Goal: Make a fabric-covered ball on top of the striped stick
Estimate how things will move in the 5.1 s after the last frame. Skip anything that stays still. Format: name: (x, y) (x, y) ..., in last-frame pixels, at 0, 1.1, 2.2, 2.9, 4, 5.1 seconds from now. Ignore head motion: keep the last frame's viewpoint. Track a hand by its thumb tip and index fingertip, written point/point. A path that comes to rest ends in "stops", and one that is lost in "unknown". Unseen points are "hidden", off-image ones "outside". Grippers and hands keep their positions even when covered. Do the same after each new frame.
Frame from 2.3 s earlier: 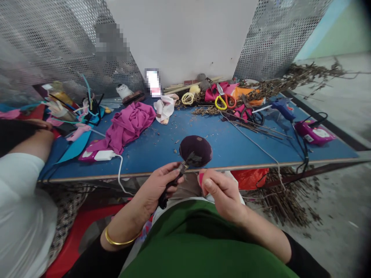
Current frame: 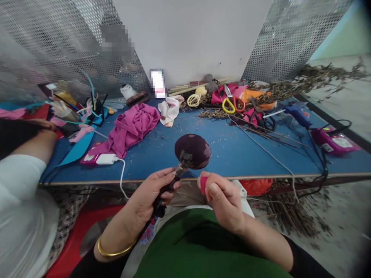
striped stick with purple fabric ball: (192, 151) (213, 183) (208, 163) (206, 163) (214, 189) (219, 195)
thin grey-white string: (291, 174) (299, 176) (300, 178) (313, 184) (314, 186) (306, 179)
left hand: (180, 174)/(181, 177) (196, 191)/(194, 188) (189, 185)/(192, 180) (194, 186)/(193, 185) (197, 192)/(196, 188) (199, 201)/(198, 194)
right hand: (210, 186)/(212, 203) (178, 166)/(195, 171) (199, 182)/(204, 195) (225, 187)/(227, 211) (180, 163)/(193, 181) (175, 161)/(187, 176)

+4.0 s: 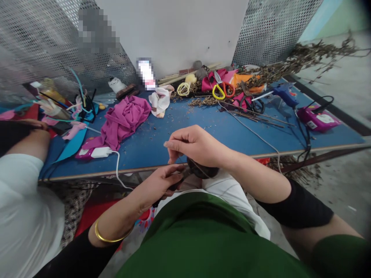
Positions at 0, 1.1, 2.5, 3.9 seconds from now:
striped stick with purple fabric ball: (202, 171) (207, 175) (208, 179) (205, 183)
left hand: (185, 173)/(186, 171) (187, 181)/(188, 177) (181, 187)/(186, 177) (177, 190)/(183, 185)
right hand: (162, 145)/(175, 161) (160, 145)/(170, 157) (172, 149)/(179, 155) (220, 119)/(229, 132)

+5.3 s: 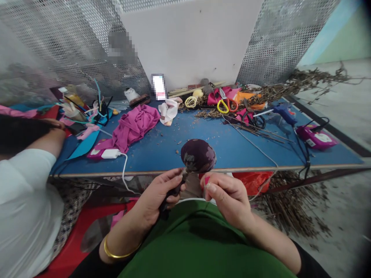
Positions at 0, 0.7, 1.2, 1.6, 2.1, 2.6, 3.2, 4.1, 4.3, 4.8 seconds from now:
striped stick with purple fabric ball: (198, 156) (197, 161) (211, 187) (210, 185) (209, 185) (202, 181) (202, 164) (197, 157) (197, 157) (197, 160)
thin grey-white string: (275, 164) (273, 164) (270, 164) (265, 162) (263, 161) (224, 180) (256, 157) (248, 155) (247, 155) (247, 159)
left hand: (187, 177)/(187, 175) (191, 181)/(192, 188) (191, 187)/(198, 186) (194, 185)/(190, 198) (193, 186)/(189, 198) (185, 186)/(186, 186) (185, 176)/(179, 195) (186, 177)/(187, 180) (187, 175)/(189, 179) (189, 180)/(186, 184)
right hand: (207, 185)/(209, 204) (191, 171)/(200, 188) (185, 162)/(191, 175) (194, 161)/(207, 174) (192, 161)/(204, 173) (210, 153)/(217, 162) (193, 181)/(187, 176) (212, 188)/(213, 206) (211, 193)/(213, 212) (201, 193)/(197, 203)

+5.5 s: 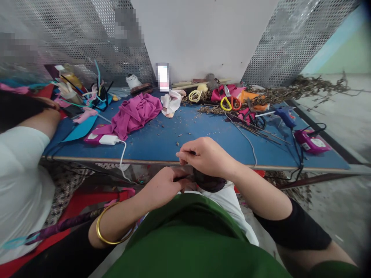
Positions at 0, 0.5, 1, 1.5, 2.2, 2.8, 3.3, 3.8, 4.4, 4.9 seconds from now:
striped stick with purple fabric ball: (208, 181) (209, 184) (204, 163) (200, 155) (199, 154) (203, 180) hidden hidden (199, 142) (201, 108)
thin grey-white string: (253, 151) (255, 153) (254, 151) (256, 152) (253, 152) (257, 155) (256, 153) (255, 149) (219, 135) (247, 132)
left hand: (192, 183)/(197, 189) (191, 181)/(185, 195) (189, 170)/(180, 186) (187, 166)/(185, 175) (188, 169)/(186, 166) (192, 180)/(191, 189) unknown
right hand: (180, 155)/(187, 166) (182, 156)/(188, 168) (191, 163)/(198, 168) (211, 188)/(207, 203) (207, 199)/(207, 212) (189, 164)/(190, 178) (181, 151)/(183, 165) (180, 146)/(184, 158) (214, 104)/(216, 112) (193, 135)/(191, 143)

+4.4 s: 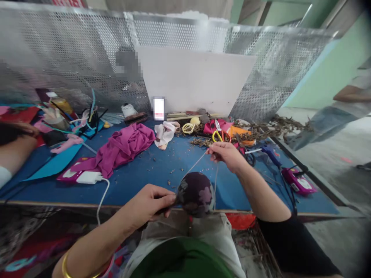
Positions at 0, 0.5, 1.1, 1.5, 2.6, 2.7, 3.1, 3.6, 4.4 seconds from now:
striped stick with purple fabric ball: (195, 194) (198, 160) (196, 158) (194, 160) (192, 166) (192, 168) (195, 174) (195, 171) hidden
thin grey-white string: (216, 180) (245, 186) (245, 193) (237, 191) (226, 181) (225, 177) (224, 175) (220, 169) (223, 170)
left hand: (178, 196)/(174, 212) (184, 167)/(180, 186) (184, 172)/(186, 182) (186, 176)/(185, 178) (186, 181)/(185, 184) (185, 184)/(183, 187) (184, 190)/(182, 195) (187, 193)/(181, 202) unknown
right hand: (209, 148)/(212, 155) (190, 184)/(187, 192) (205, 170)/(211, 182) (219, 187)/(214, 204) (204, 207)/(200, 219) (207, 197)/(203, 208) (199, 199)/(206, 215) (194, 187)/(197, 200) (191, 187)/(198, 197)

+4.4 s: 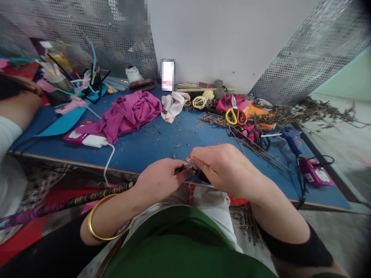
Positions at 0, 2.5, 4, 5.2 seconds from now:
striped stick with purple fabric ball: hidden (201, 145) hidden (219, 167)
thin grey-white string: (240, 147) (246, 167) (249, 163) hidden
right hand: (198, 160)/(204, 172) (211, 195)/(206, 209) (188, 157)/(186, 167) unknown

